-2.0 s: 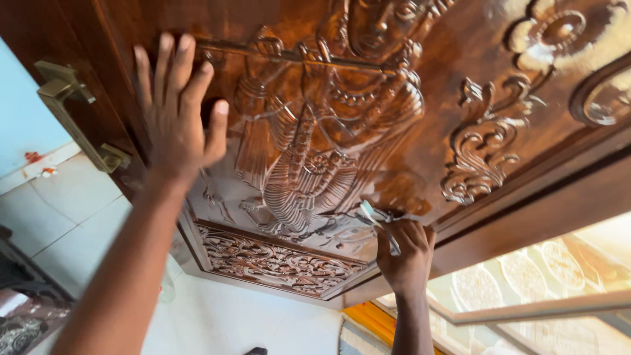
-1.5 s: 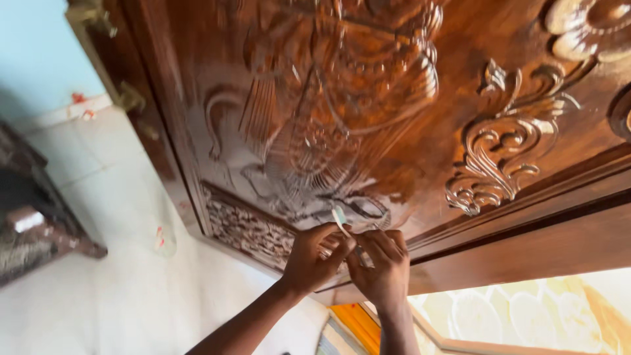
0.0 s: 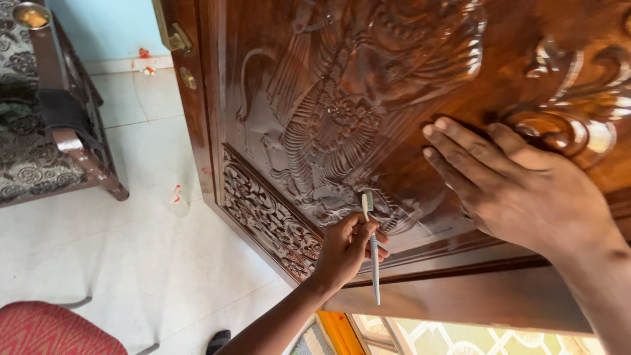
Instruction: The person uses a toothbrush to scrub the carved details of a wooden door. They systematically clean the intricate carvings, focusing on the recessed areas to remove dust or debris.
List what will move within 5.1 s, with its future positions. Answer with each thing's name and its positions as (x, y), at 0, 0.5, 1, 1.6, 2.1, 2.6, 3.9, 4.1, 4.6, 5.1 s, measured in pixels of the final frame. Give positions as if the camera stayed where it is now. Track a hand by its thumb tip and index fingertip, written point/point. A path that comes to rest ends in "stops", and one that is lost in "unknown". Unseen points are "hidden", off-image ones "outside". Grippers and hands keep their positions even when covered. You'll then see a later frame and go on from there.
white and blue toothbrush: (373, 245) (378, 235) (374, 232) (371, 233) (377, 238) (375, 238) (372, 234) (376, 236) (369, 233) (367, 223)
right hand: (476, 184)/(440, 150) (454, 177)/(434, 147) (454, 179)/(441, 147) (461, 177)/(438, 147) (455, 179)/(443, 152) (461, 183)/(445, 156) (467, 186)/(447, 157) (465, 185)/(447, 158) (470, 187)/(449, 156) (471, 185)/(450, 157)

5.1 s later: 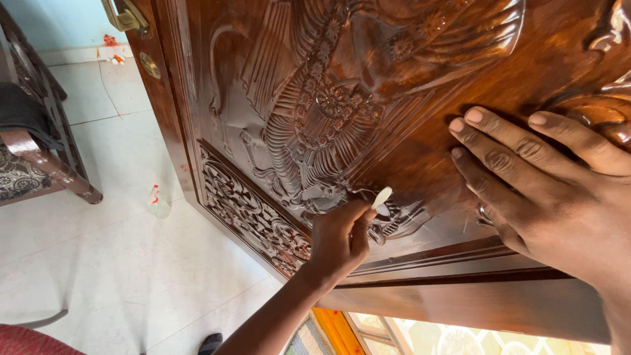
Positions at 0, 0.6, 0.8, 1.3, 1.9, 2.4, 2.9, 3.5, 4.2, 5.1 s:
left hand: (364, 213)/(373, 217) (358, 217)/(366, 216) (358, 216)/(365, 216) (357, 219)/(368, 219) (356, 215)/(363, 212) (357, 212)/(364, 210) (353, 211)/(364, 209) (355, 216)/(365, 218) (367, 219)/(378, 216) (363, 231)/(374, 228)

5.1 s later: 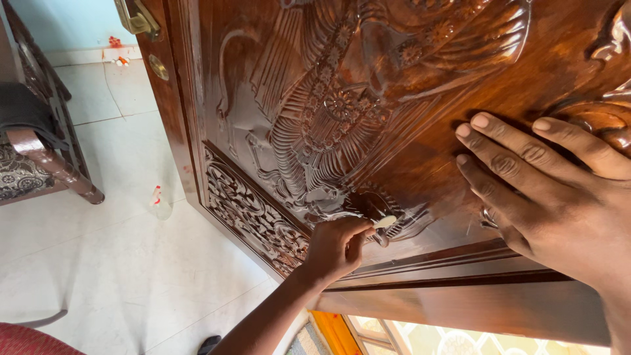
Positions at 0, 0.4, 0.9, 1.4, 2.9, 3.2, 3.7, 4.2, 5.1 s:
white and blue toothbrush: (357, 233) (370, 236) (354, 252) (330, 278) (348, 268) (379, 232) (389, 249) (382, 239) (367, 225)
left hand: (364, 231)/(375, 228) (376, 228)/(385, 229) (367, 249)/(372, 249) (342, 267)/(338, 259) (323, 222)/(331, 235) (320, 228)/(328, 236) (314, 223)/(328, 234) (318, 227)/(331, 236) (322, 228)/(335, 234)
right hand: (499, 195)/(470, 162) (490, 188)/(470, 157) (492, 181)/(474, 143) (358, 267)/(362, 246) (348, 255)/(340, 262) (374, 226)/(374, 229) (387, 234)/(383, 235) (386, 229)/(380, 227) (366, 214)/(364, 212)

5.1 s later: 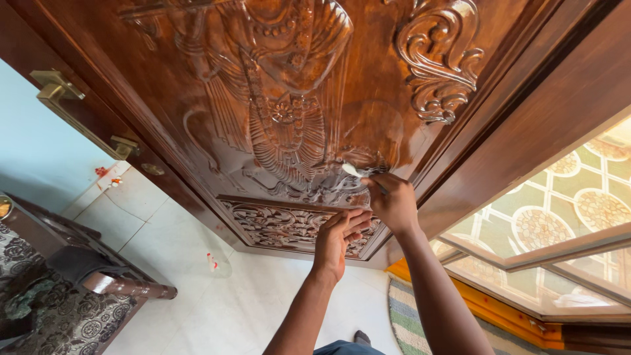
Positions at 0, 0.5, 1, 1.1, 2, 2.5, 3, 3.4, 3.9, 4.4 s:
white and blue toothbrush: (378, 186) (378, 183) (399, 187) (400, 188) (411, 198) (416, 192) stops
left hand: (346, 213)/(361, 209) (345, 217)/(356, 213) (338, 230)/(349, 227) (338, 232)/(348, 229) (351, 235)/(359, 229) (352, 237)/(360, 231) (345, 236)/(353, 230) (346, 236)/(354, 231) (342, 236)/(351, 232) (337, 236)/(347, 229)
right hand: (370, 179)/(369, 178) (369, 173)/(370, 174) (391, 177)/(390, 179) (393, 177)/(392, 179) (406, 187)/(400, 190) (397, 184)/(409, 184) (406, 182)/(418, 182) (398, 181)/(411, 182) (399, 180)/(411, 181) (403, 182)/(417, 183)

